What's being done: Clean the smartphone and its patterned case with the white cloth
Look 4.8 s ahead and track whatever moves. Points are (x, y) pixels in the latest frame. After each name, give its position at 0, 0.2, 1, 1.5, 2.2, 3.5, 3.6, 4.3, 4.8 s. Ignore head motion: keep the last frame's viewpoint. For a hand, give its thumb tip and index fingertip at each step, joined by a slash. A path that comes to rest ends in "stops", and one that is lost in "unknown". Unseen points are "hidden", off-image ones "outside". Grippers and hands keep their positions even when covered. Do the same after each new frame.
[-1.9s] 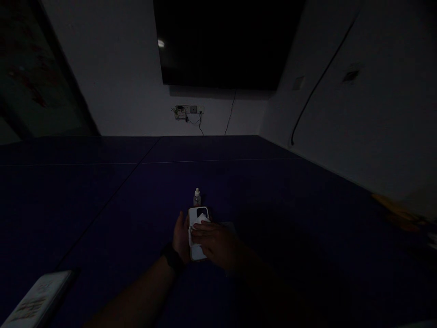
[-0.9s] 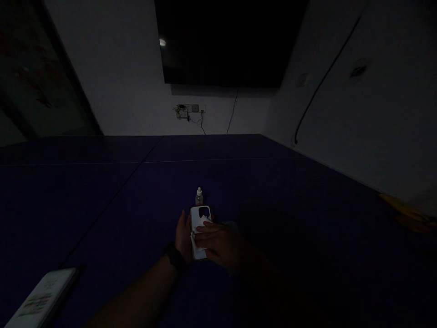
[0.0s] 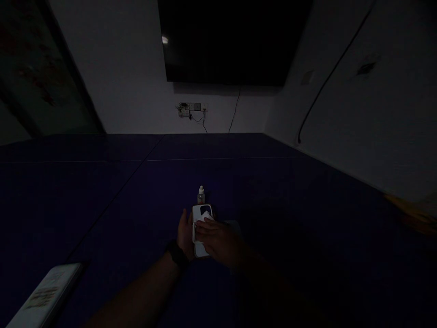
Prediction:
white cloth: (203, 225) (207, 221) (202, 239) (201, 244) (201, 241) (206, 238) (209, 225) (208, 223) (205, 220)
left hand: (189, 209)/(206, 208) (189, 209)/(206, 207) (187, 208)/(206, 208) (187, 209)/(205, 207) (186, 207)/(206, 207) (194, 208)/(211, 216) (195, 208)/(210, 213) stops
right hand: (202, 243)/(190, 239) (208, 237)/(197, 234) (205, 256)/(195, 258) (207, 256)/(197, 257) (202, 262)/(194, 258) (209, 255)/(197, 253) (215, 233)/(207, 229) (212, 238)/(202, 235) (208, 237)/(199, 231)

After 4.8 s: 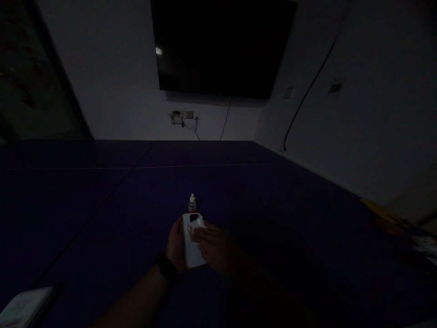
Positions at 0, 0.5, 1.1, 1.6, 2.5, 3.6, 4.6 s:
white cloth: (196, 230) (194, 233) (198, 243) (201, 245) (198, 249) (191, 254) (192, 252)
right hand: (199, 247)/(189, 242) (198, 251)/(188, 243) (205, 259)/(194, 261) (207, 259)/(197, 264) (206, 265)/(199, 268) (196, 267)/(200, 271) (195, 263)/(199, 270)

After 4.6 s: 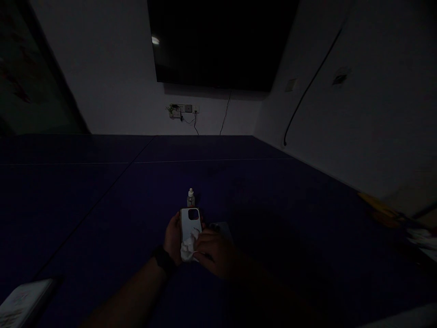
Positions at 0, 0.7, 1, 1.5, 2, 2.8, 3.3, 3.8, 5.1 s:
white cloth: (190, 245) (196, 239) (192, 237) (190, 244) (190, 242) (191, 251) (191, 250) (190, 248) (195, 233)
right hand: (194, 256)/(197, 262) (199, 255)/(203, 258) (196, 252)/(200, 256) (194, 256)/(196, 260) (193, 254)/(197, 258) (199, 261)/(202, 263) (198, 261)/(202, 262) (197, 260)/(200, 261) (200, 243)/(202, 249)

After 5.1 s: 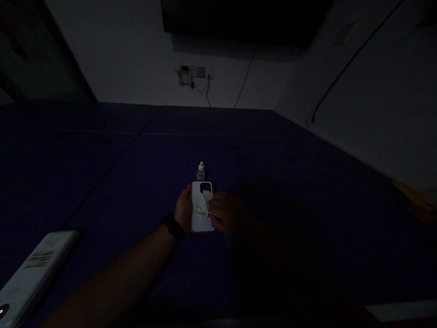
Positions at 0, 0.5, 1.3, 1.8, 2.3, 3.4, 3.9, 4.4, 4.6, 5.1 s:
white cloth: (204, 205) (204, 199) (206, 197) (204, 200) (201, 208) (201, 213) (202, 208) (200, 209) (202, 219) (199, 223)
right hand: (209, 215)/(210, 219) (211, 209)/(210, 213) (212, 213)/(208, 216) (210, 213)/(208, 217) (209, 218)/(206, 221) (210, 225)/(208, 227) (212, 220)/(208, 222) (211, 222)/(206, 224) (212, 228)/(209, 231) (210, 230)/(204, 233)

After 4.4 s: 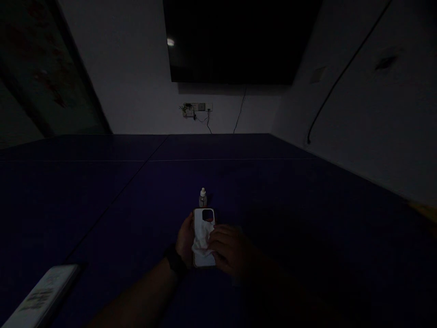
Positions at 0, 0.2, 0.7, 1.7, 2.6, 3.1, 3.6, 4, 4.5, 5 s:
white phone case: (204, 238) (205, 238) (205, 237) (205, 235) (204, 232) (207, 223) (206, 231) stops
white cloth: (203, 240) (205, 252) (201, 256) (201, 246) (204, 235) (208, 224) (208, 231) (203, 242) (203, 234) (200, 244)
left hand: (196, 212)/(207, 220) (196, 212)/(208, 222) (197, 212)/(207, 221) (195, 211)/(210, 217) (193, 209)/(208, 212) (194, 200)/(210, 200) (194, 205)/(212, 208) (195, 205)/(214, 210) (193, 206)/(213, 211) (191, 206)/(214, 213)
right hand: (214, 255)/(209, 258) (215, 263)/(213, 266) (213, 265)/(208, 269) (212, 257)/(203, 258) (214, 248)/(207, 250) (217, 236)/(212, 239) (217, 240)/(213, 244) (212, 249)/(210, 252) (213, 244)/(211, 248) (214, 278)/(199, 250)

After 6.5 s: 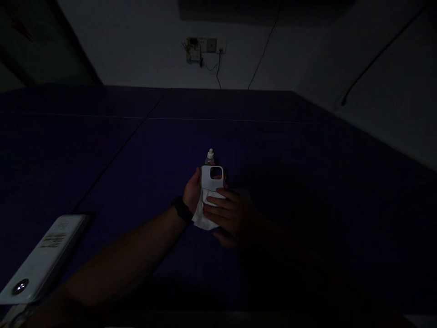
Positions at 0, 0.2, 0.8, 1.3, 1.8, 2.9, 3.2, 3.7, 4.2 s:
white cloth: (206, 210) (213, 193) (207, 208) (205, 205) (212, 187) (210, 179) (212, 180) (215, 184) (215, 182)
left hand: (199, 168)/(223, 176) (199, 168)/(220, 173) (199, 167)/(223, 177) (200, 168)/(222, 172) (201, 168)/(218, 167) (210, 170)/(224, 174) (209, 170)/(226, 176) (209, 169)/(224, 171) (210, 170)/(225, 172)
right hand: (215, 226)/(203, 213) (220, 214)/(208, 201) (217, 225)/(204, 213) (215, 221)/(203, 207) (216, 211)/(205, 194) (212, 205)/(207, 179) (214, 202)/(208, 178) (216, 203)/(205, 181) (217, 200)/(209, 177)

